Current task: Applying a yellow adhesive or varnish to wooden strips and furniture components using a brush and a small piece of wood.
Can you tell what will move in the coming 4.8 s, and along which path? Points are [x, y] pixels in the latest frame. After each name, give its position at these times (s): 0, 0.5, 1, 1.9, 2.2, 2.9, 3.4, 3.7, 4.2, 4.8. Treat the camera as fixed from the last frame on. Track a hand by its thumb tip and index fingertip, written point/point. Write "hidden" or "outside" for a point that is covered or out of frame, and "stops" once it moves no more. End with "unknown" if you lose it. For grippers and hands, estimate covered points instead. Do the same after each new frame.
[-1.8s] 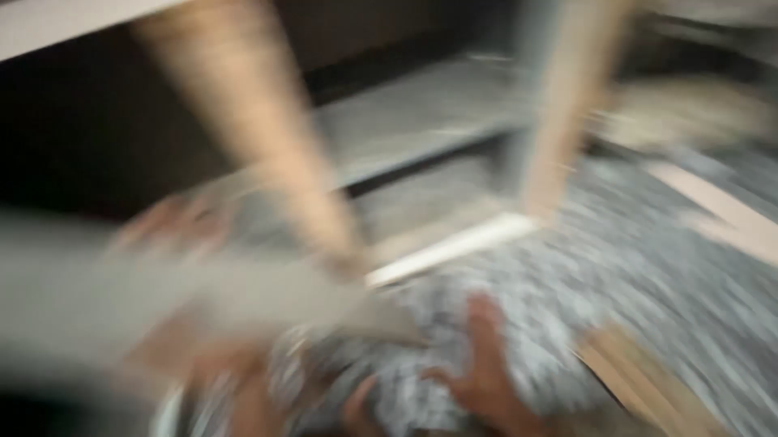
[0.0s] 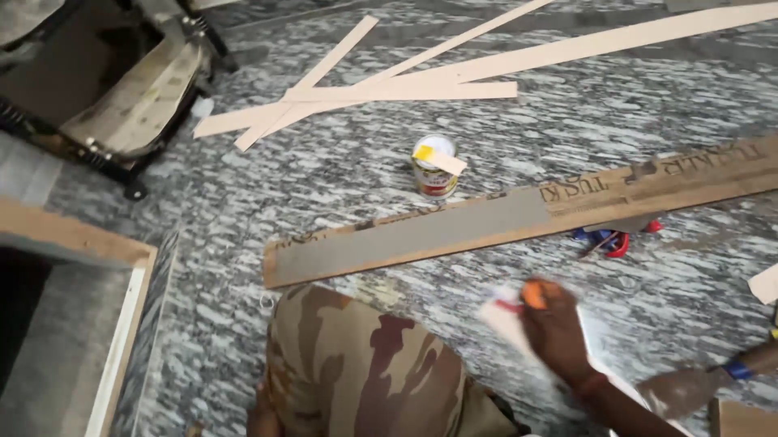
grey laminate strip: [411, 238] [411, 238] [411, 238] [411, 238] [411, 238] [408, 228] [432, 226] [437, 218] stops
wide pale pink laminate offcut: [535, 346] [612, 347] [608, 335] [725, 372] [765, 384] [747, 332] stops
orange tape measure: [535, 294] [674, 300] stops
red utility knife: [508, 306] [620, 292] stops
right hand: [522, 313]/[522, 293] [579, 330]/[598, 306] [572, 321]/[600, 296] unknown

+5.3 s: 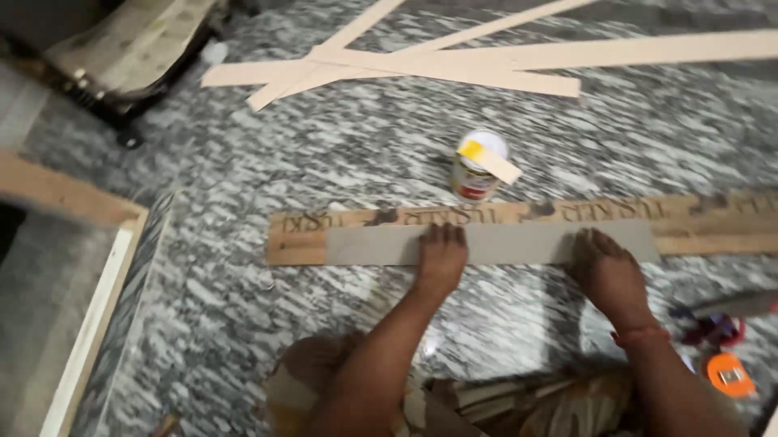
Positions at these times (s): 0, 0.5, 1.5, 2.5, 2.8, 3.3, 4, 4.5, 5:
grey laminate strip: [492, 243] [455, 240] [455, 240] [455, 240] [455, 240] [455, 240] [455, 240] [455, 240] [454, 227]
adhesive tin with lid: [479, 169] [469, 164] [508, 213] [514, 238] [514, 243] [457, 153] [448, 159] [461, 157] [461, 157]
small yellow-tipped spreader: [490, 161] [478, 153] hidden [578, 213] [581, 218] [488, 119] [519, 184] [508, 198] [443, 136]
left hand: [454, 254]/[456, 229] [469, 210]/[432, 166] [522, 248]/[485, 168] [509, 235]/[486, 176] [425, 180]/[463, 175] [360, 124]/[392, 130] [357, 134]/[379, 139] [381, 160]/[391, 170] [476, 270]/[476, 260]
right hand: [572, 265]/[580, 235] [489, 168]/[484, 162] [493, 275]/[545, 214] [487, 287]/[520, 241] [477, 283]/[508, 239] [412, 187]/[433, 138] [508, 205]/[517, 179] [510, 231]/[513, 204] [435, 136]/[427, 133]

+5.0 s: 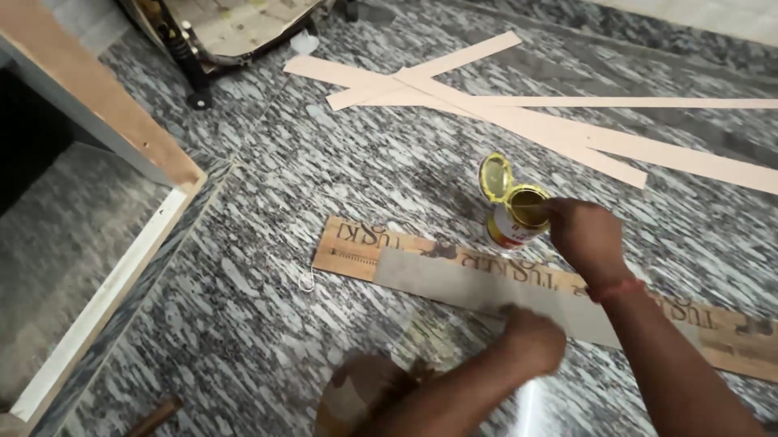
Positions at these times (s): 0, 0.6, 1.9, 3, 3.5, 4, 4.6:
grey laminate strip: [535, 303] [518, 303] [568, 319] [563, 322] [554, 324] stops
small yellow-tipped spreader: [540, 208] [526, 202] outside [665, 369] [765, 368] [734, 378] [748, 398]
left hand: [547, 355]/[546, 343] [548, 359]/[545, 351] [578, 348]/[577, 337] [597, 340]/[617, 311] [595, 335]/[605, 317] [595, 332]/[610, 317] [588, 333]/[603, 313]
right hand: [550, 209]/[540, 204] [536, 202]/[540, 198] outside [680, 397]/[672, 381] [765, 371]/[753, 359] [746, 389]/[728, 371] outside/[755, 392]

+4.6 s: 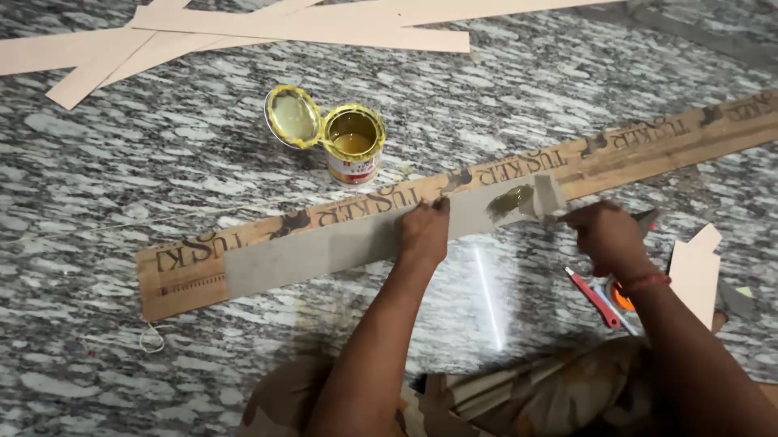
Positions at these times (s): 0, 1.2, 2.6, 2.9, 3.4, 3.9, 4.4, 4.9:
small yellow-tipped spreader: [562, 220] [558, 207] [546, 213] [561, 173] [490, 206] [574, 192] [526, 211] [564, 165]
left hand: [433, 228]/[440, 202] [428, 231]/[440, 196] [436, 226]/[446, 193] [434, 225]/[447, 195] [430, 226]/[441, 187] [431, 207]/[432, 186] [442, 199]/[438, 197] [431, 212]/[439, 187]
right hand: [583, 221]/[565, 212] [576, 210]/[558, 205] [540, 204]/[549, 208] [559, 168]/[568, 176] [486, 208]/[488, 203] [569, 192]/[578, 196] [516, 207]/[527, 212] [552, 161]/[565, 177]

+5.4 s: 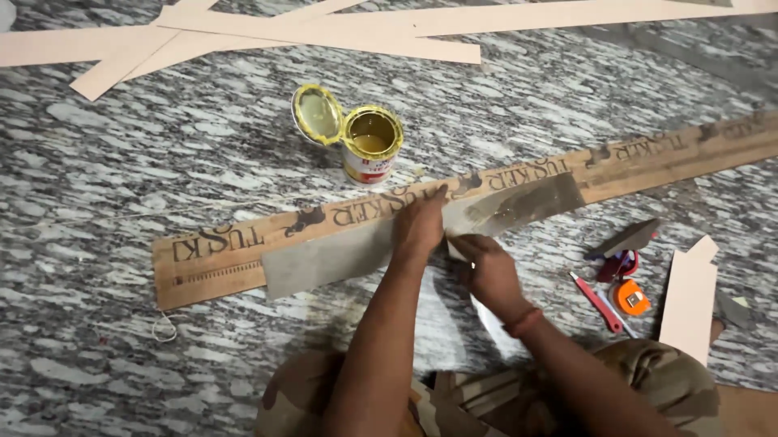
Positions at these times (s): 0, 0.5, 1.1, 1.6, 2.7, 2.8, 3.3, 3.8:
grey laminate strip: [419, 235] [438, 230] [435, 231] [438, 229] stops
small yellow-tipped spreader: [457, 246] [530, 217] [537, 227] [582, 201] [479, 237] [521, 215] [490, 212] [512, 202]
left hand: [436, 209]/[445, 185] [415, 195]/[407, 175] [413, 202]/[401, 183] [395, 203]/[387, 201] [396, 196]/[383, 193] [395, 203]/[383, 196] [400, 200]/[386, 194] [393, 197]/[388, 198]
right hand: [467, 259]/[457, 230] [523, 209]/[535, 216] [537, 235]/[533, 223] [575, 199]/[591, 208] [491, 233]/[480, 222] [520, 215]/[515, 209] [491, 218]/[499, 222] [515, 204]/[523, 206]

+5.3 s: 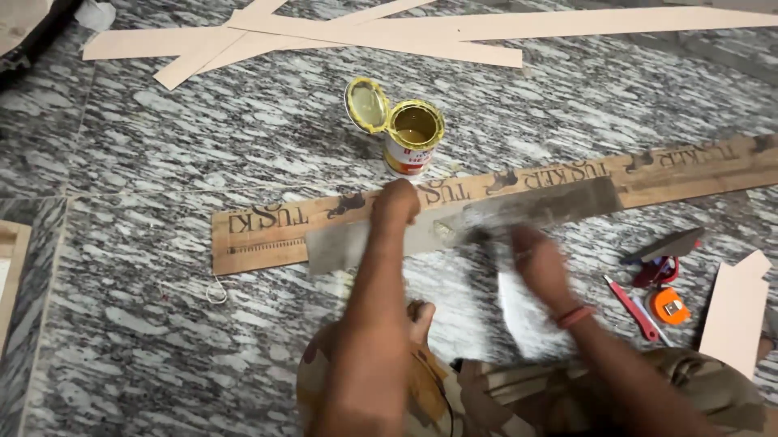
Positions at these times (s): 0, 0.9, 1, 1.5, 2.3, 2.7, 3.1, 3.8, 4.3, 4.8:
grey laminate strip: [462, 225] [469, 215] [462, 219] [467, 218] [470, 215] [472, 217] [470, 219] [474, 216] [481, 208] [473, 208]
small yellow-tipped spreader: [503, 239] [420, 234] [473, 210] [402, 233] [415, 241] [390, 243] [532, 201] [409, 253] [402, 233] [467, 276]
left hand: [411, 211]/[406, 206] [326, 246]/[336, 233] [323, 247]/[334, 232] [327, 247]/[336, 233] [326, 244]/[335, 230] [330, 239]/[338, 231] [332, 239]/[340, 226] [329, 244]/[340, 229] [331, 241]/[342, 225] [346, 249]/[343, 212]
right hand: [522, 247]/[515, 239] [421, 243]/[419, 240] [473, 210]/[479, 212] [405, 244]/[404, 228] [416, 255]/[408, 247] [392, 257]/[393, 249] [521, 196]/[529, 204] [421, 275]/[407, 250] [396, 254]/[396, 245] [478, 296]/[461, 264]

